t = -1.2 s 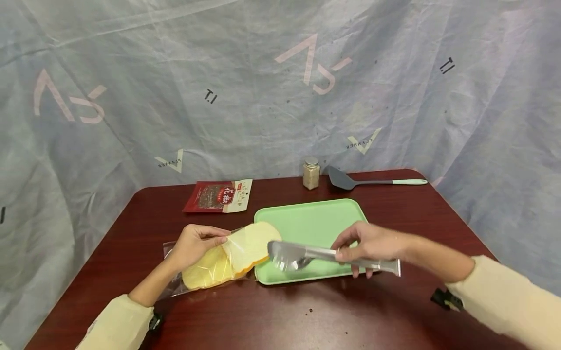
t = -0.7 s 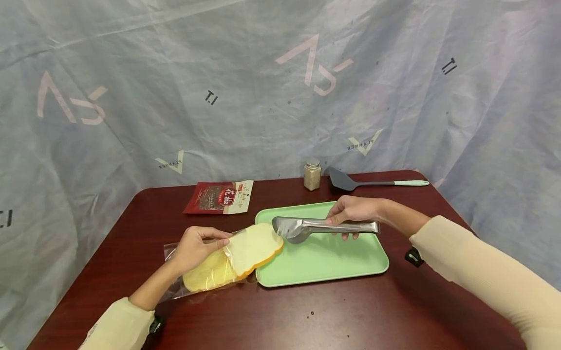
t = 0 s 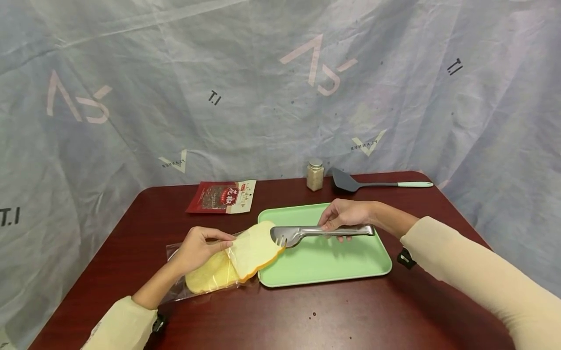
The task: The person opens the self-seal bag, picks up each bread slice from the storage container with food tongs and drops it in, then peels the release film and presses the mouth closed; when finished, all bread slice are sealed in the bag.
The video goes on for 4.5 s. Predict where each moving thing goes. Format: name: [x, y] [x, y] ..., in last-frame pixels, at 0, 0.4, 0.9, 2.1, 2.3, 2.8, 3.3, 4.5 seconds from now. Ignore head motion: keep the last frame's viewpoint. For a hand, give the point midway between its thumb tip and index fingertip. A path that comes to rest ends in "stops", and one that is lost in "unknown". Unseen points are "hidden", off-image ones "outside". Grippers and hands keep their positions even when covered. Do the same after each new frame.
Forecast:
metal food tongs: [322, 232] [327, 243] [328, 260] [322, 257] [318, 254] [319, 254] [320, 263] [315, 292]
clear self-seal bag: [209, 268] [208, 269] [208, 267] [207, 269] [204, 272] [201, 273] [203, 268] [204, 251]
white bread slice: [255, 249] [255, 247] [258, 248] [252, 258] [249, 259] [247, 260] [244, 255] [246, 252]
white bread slice: [211, 273] [212, 273] [211, 272] [204, 278] [201, 280] [199, 279] [201, 274] [208, 266]
left hand: [237, 243] [235, 244] [235, 241] [244, 246] [240, 255] [231, 251] [228, 242] [235, 235]
right hand: [323, 231] [328, 241] [330, 259] [325, 260] [323, 256] [322, 255] [323, 264] [314, 288]

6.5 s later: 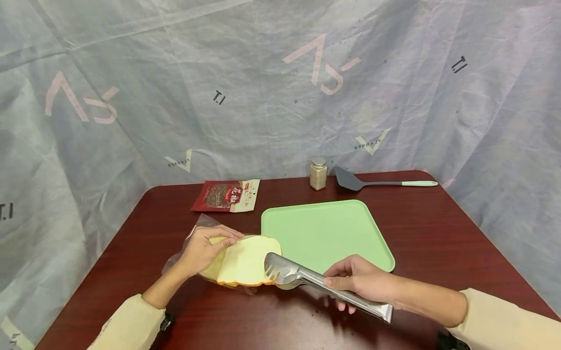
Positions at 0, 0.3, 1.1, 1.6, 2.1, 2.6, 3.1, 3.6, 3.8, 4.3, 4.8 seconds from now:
metal food tongs: [325, 286] [329, 285] [329, 276] [323, 278] [315, 290] [308, 287] [308, 287] [314, 280] [310, 279] [313, 282] [309, 279]
clear self-seal bag: [210, 256] [210, 256] [214, 256] [210, 258] [215, 253] [219, 250] [219, 250] [224, 256] [222, 251] [215, 254] [212, 250]
white bread slice: [249, 261] [249, 261] [251, 258] [249, 265] [246, 256] [247, 244] [245, 249] [246, 250] [243, 248] [241, 256] [242, 253]
white bread slice: [213, 267] [213, 267] [216, 267] [214, 273] [221, 274] [227, 268] [228, 272] [228, 276] [224, 272] [212, 261] [200, 251]
left hand: [241, 240] [240, 240] [244, 241] [249, 246] [248, 241] [244, 235] [249, 236] [243, 229] [242, 229] [248, 235] [252, 233]
right hand: [325, 284] [327, 281] [328, 275] [321, 278] [312, 289] [304, 286] [304, 284] [309, 278] stops

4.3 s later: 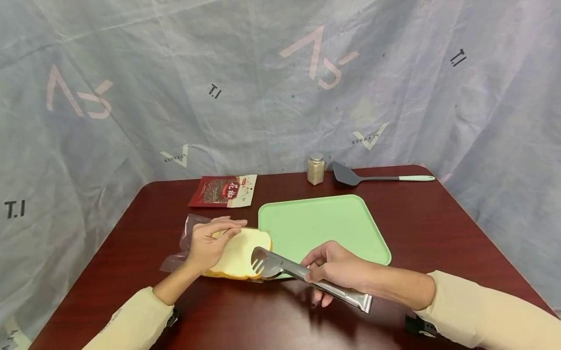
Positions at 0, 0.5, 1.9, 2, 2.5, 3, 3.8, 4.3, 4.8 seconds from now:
metal food tongs: [309, 278] [306, 275] [303, 282] [302, 281] [299, 286] [294, 289] [286, 291] [282, 286] [312, 282]
clear self-seal bag: [212, 251] [209, 247] [216, 259] stops
white bread slice: [238, 253] [238, 250] [231, 259] [229, 259] [228, 263] [224, 264] stops
white bread slice: [209, 258] [197, 248] [201, 262] [200, 262] [199, 262] [197, 259] [193, 261] hidden hidden
left hand: [245, 231] [249, 229] [247, 238] [248, 238] [247, 231] [243, 230] [241, 233] [242, 230] [234, 228]
right hand: [306, 275] [302, 273] [299, 280] [298, 280] [296, 284] [292, 286] [283, 289] [282, 287] [313, 280]

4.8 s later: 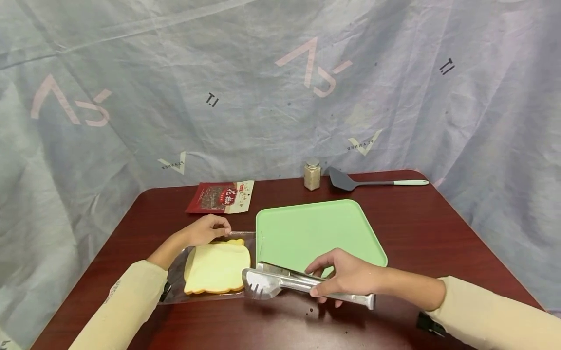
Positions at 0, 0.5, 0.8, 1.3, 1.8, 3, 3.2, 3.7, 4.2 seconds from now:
metal food tongs: [309, 285] [347, 248] [380, 227] [414, 221] [417, 226] [416, 231] stops
left hand: [232, 234] [234, 235] [235, 235] [243, 233] [250, 239] [242, 231] stops
right hand: [310, 284] [365, 252] [393, 233] [421, 223] [422, 227] [259, 291] [253, 286] [248, 290] [243, 293]

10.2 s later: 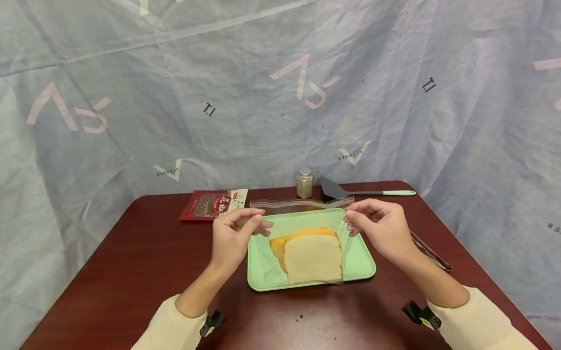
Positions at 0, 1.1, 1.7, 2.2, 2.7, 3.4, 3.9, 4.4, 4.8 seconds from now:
clear self-seal bag: [305, 245] [294, 265] [288, 277] [286, 280] [288, 284] [288, 286] [287, 291] stops
white bread slice: [312, 257] [299, 275] [293, 288] [291, 291] [293, 293] [293, 293] [292, 296] [290, 295] [290, 292]
white bread slice: [279, 250] [279, 279] [276, 290] [275, 293] [275, 296] [273, 298] [272, 303] [270, 302] [269, 299]
left hand: [267, 214] [285, 220] [285, 226] [290, 232] [294, 237] [297, 243] [297, 246] [295, 243] [292, 241]

